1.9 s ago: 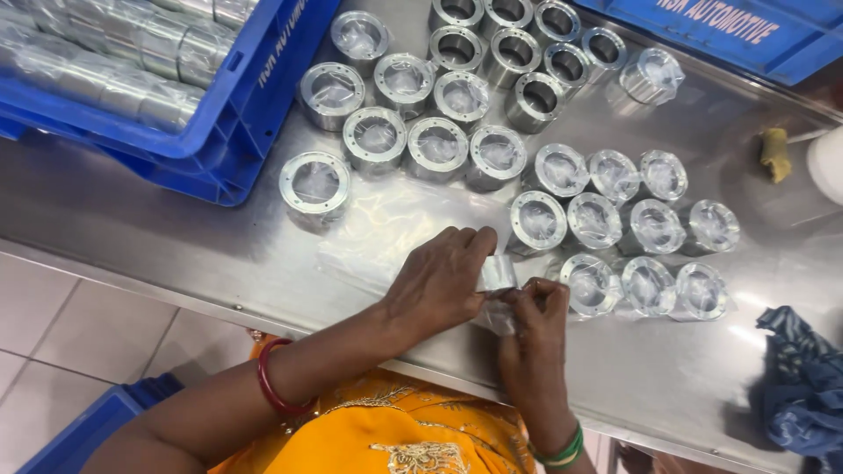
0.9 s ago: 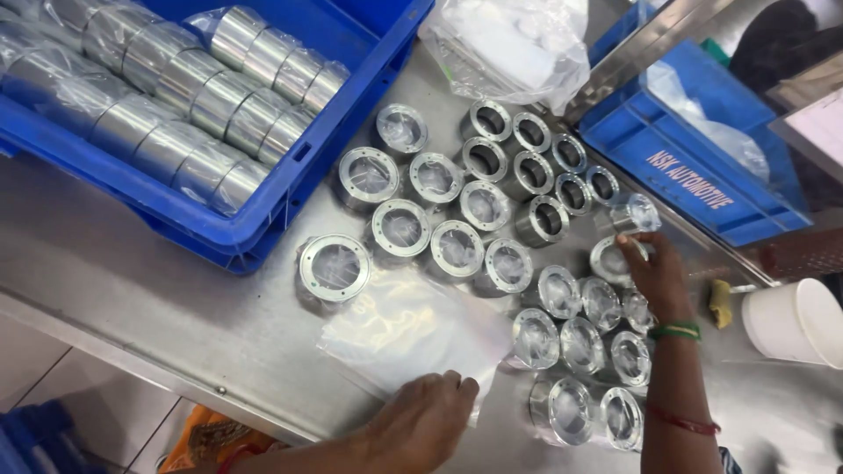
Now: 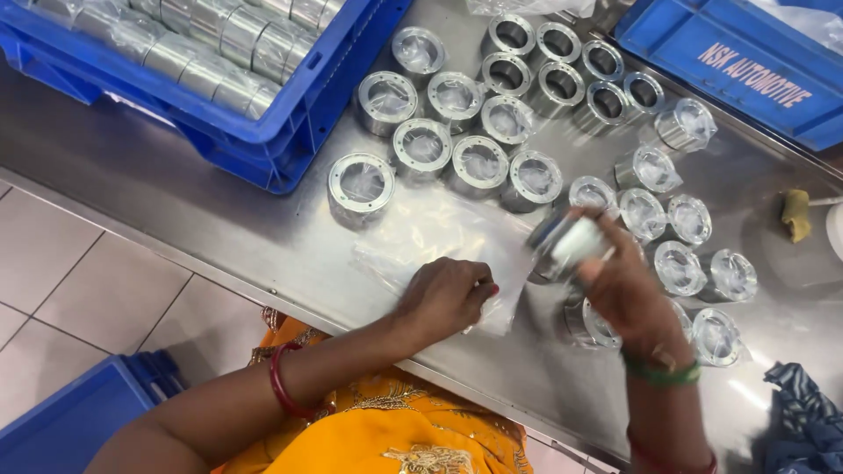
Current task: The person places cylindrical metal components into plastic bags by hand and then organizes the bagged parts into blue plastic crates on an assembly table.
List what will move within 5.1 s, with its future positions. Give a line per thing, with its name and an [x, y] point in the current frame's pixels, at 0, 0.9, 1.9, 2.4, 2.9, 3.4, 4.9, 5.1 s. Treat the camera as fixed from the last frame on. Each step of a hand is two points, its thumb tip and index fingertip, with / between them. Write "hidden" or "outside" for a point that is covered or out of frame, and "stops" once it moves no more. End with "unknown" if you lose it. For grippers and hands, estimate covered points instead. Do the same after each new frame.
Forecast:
shiny metal ring: [566, 246] [494, 277] [578, 236] [565, 161] stops
shiny metal ring: [603, 107] [603, 107] [603, 107] [603, 107] [603, 107] [595, 208] [503, 273] [516, 274]
left hand: [498, 286]/[487, 292] [472, 301]/[478, 252] [497, 367]/[508, 293] [472, 308]/[482, 310] [490, 325]/[486, 307] [481, 297]/[473, 303] [505, 299]/[477, 262] [499, 278]/[494, 273]
right hand: [583, 249]/[565, 224] [521, 295]/[524, 288] [585, 204]/[587, 200] [580, 130]/[578, 146] [570, 128]/[611, 88] [577, 236]/[568, 202] [459, 328]/[512, 273] [496, 295]/[516, 274]

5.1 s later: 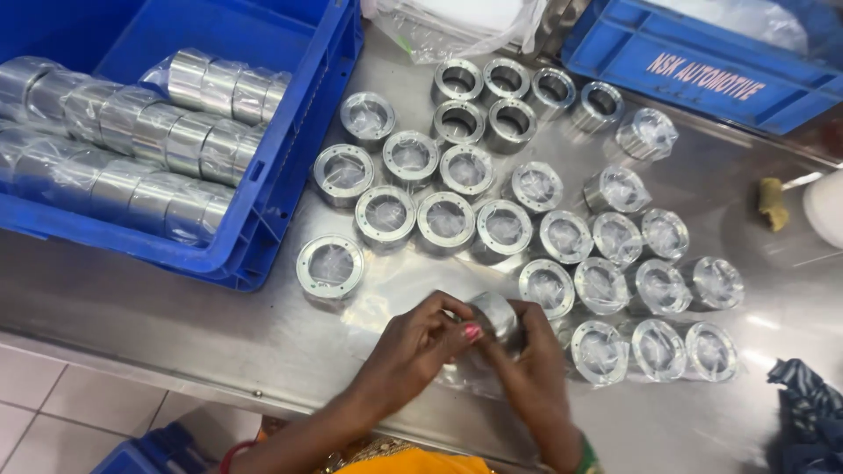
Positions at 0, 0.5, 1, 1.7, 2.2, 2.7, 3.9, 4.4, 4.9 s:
shiny metal ring: [491, 323] [593, 164] [564, 176] stops
shiny metal ring: [597, 107] [597, 107] [597, 107] [628, 134] [487, 370] hidden [565, 338] [696, 212] [683, 205]
left hand: [473, 332]/[472, 320] [498, 396]/[512, 352] [484, 385]/[474, 377] [490, 352]/[482, 353] [460, 347]/[456, 345] [539, 352]/[529, 357] [490, 378]/[485, 357] [521, 407]/[503, 352] [488, 379]/[487, 366]
right hand: [480, 338]/[498, 309] [595, 136]/[615, 130] [559, 140]/[556, 140] [623, 134]/[645, 110] [493, 382]/[509, 344] [470, 398]/[494, 361] [586, 304]/[587, 301] [722, 176]/[715, 185] [614, 137]/[626, 123]

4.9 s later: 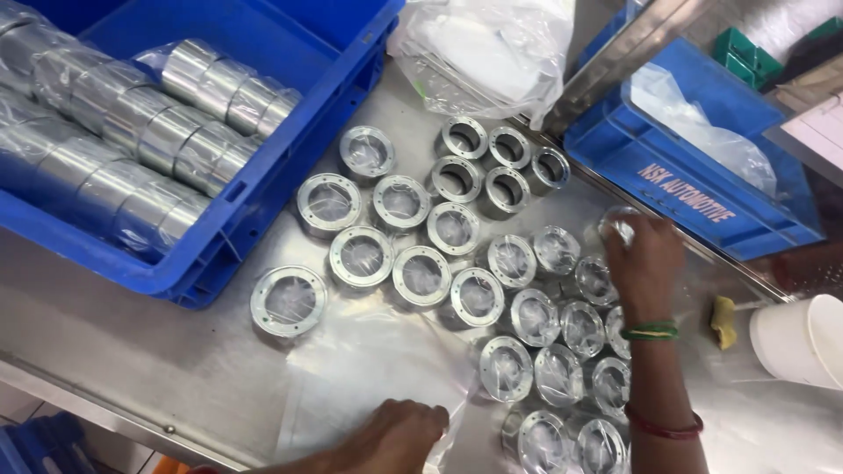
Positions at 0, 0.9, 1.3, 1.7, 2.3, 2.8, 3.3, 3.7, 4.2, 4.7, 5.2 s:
shiny metal ring: [653, 309] [634, 291] stops
shiny metal ring: [503, 192] [456, 420] [455, 424] [414, 415] [446, 401] [533, 242] [522, 233] [513, 226] [502, 218] stops
shiny metal ring: [454, 182] [454, 182] [454, 182] [454, 182] [454, 182] [454, 182] [454, 182] [465, 185] [475, 429] [414, 400] [408, 384]
left hand: [432, 444]/[433, 429] [424, 417]/[415, 420] [456, 423]/[444, 408] outside/[443, 392] [445, 434]/[433, 386] outside/[464, 400] [432, 423]/[429, 425] [431, 458]/[423, 447] [417, 449]/[401, 438] [432, 441]/[418, 426] [368, 420]/[393, 363]
right hand: [603, 228]/[615, 218] [468, 448]/[459, 367] [457, 421]/[458, 398] [438, 437]/[444, 408] [410, 456]/[459, 408] [561, 202]/[573, 220] [454, 184]/[481, 167] [455, 174]/[491, 147] [522, 437]/[480, 398] [440, 416]/[458, 396] [438, 426]/[450, 391]

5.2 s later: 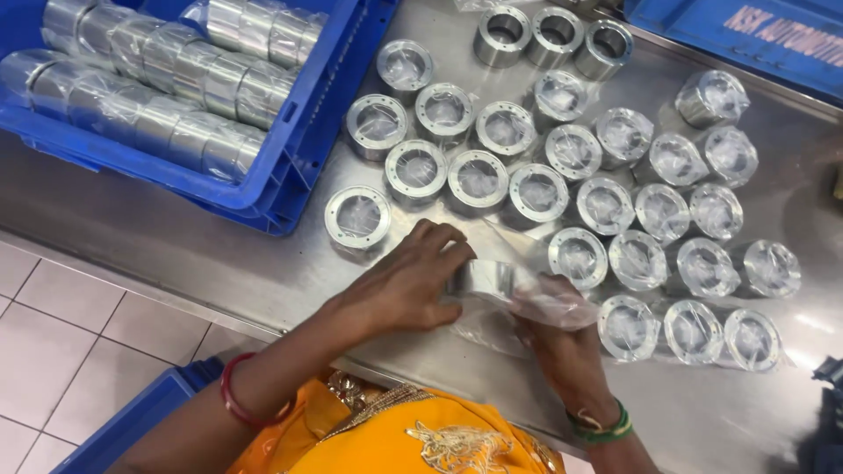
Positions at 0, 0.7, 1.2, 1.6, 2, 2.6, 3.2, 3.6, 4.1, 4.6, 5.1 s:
shiny metal ring: [485, 280] [542, 311] [811, 202] [798, 205] [784, 207] [765, 211] stops
shiny metal ring: [603, 50] [603, 50] [603, 50] [603, 50] [604, 59] [526, 315] [517, 297] [511, 287] [542, 300] [669, 69] [649, 77]
left hand: [453, 312]/[467, 260] [526, 322]/[515, 283] [525, 340]/[528, 322] [522, 342]/[515, 337] [517, 322]/[507, 312] [501, 298]/[495, 301] [576, 338]/[570, 316] [489, 299]/[493, 273] [517, 324]/[510, 299] [512, 331]/[520, 314] [518, 347]/[497, 333]
right hand: [520, 313]/[526, 283] [531, 305]/[552, 288] [836, 168]/outside [705, 87]/[731, 74] [584, 82]/[606, 37] [535, 322]/[538, 271] [531, 315]/[540, 302] [543, 342]/[509, 310] [524, 303]/[559, 280] [675, 28]/[693, 40] [556, 50]/[577, 18]

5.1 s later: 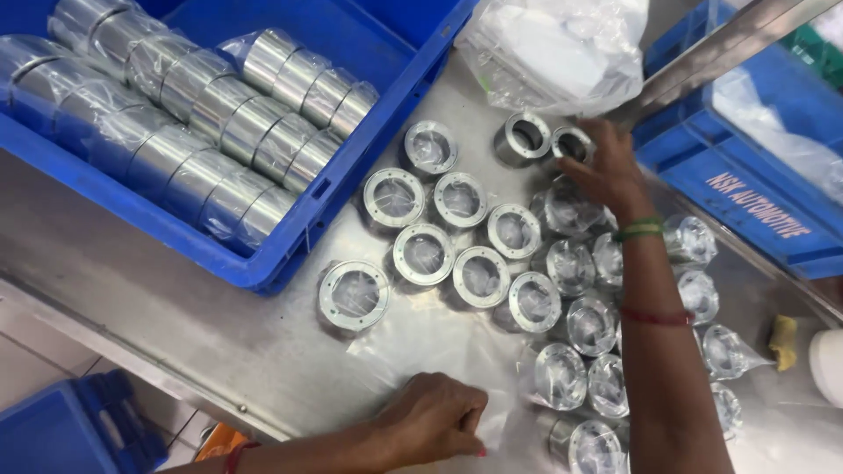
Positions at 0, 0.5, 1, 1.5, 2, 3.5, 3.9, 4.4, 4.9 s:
shiny metal ring: [647, 207] [630, 209] [614, 210] stops
shiny metal ring: [570, 149] [607, 186] [499, 424] [511, 453] [499, 398] [517, 230] stops
shiny metal ring: [523, 140] [523, 140] [523, 140] [523, 140] [523, 140] [507, 145] [602, 388] [474, 427] [445, 381]
left hand: [478, 452]/[458, 431] [482, 412]/[475, 406] [472, 385]/[459, 382] [540, 472]/[533, 430] [497, 407]/[478, 345] [471, 400]/[470, 394] [489, 404]/[470, 404] [449, 389]/[436, 399] [540, 419]/[516, 428]
right hand: [562, 152]/[585, 129] [615, 172]/[612, 148] [517, 377]/[519, 374] [494, 422]/[507, 374] [467, 432]/[494, 389] [494, 136]/[519, 104] [609, 394]/[580, 327] [463, 400]/[508, 380] [483, 426]/[521, 381]

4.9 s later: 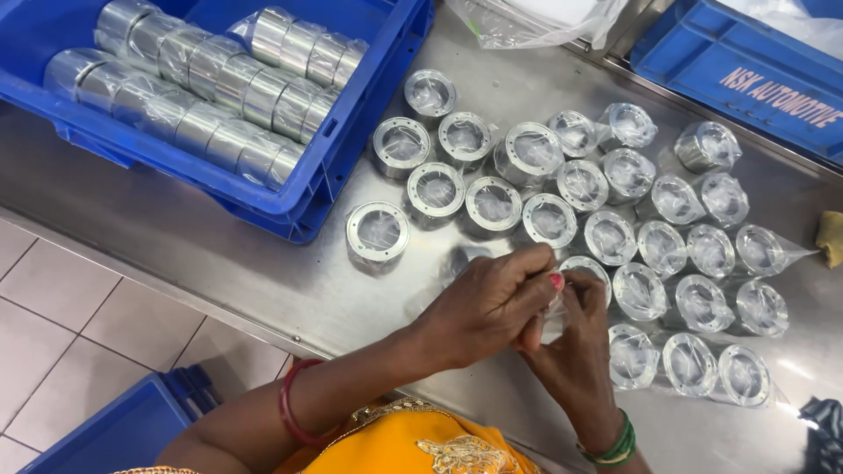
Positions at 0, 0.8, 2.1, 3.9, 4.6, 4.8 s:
shiny metal ring: [468, 267] [509, 287] [555, 273] [452, 220] outside [235, 9]
shiny metal ring with small rim holes: [377, 236] [377, 236] [426, 280] [441, 212] outside outside
left hand: [556, 283]/[537, 299] [519, 303]/[483, 263] [434, 319]/[428, 248] [420, 233]/[440, 174] outside [198, 27]/outside
right hand: [515, 322]/[544, 274] [531, 322]/[512, 300] [549, 289]/[593, 250] unknown

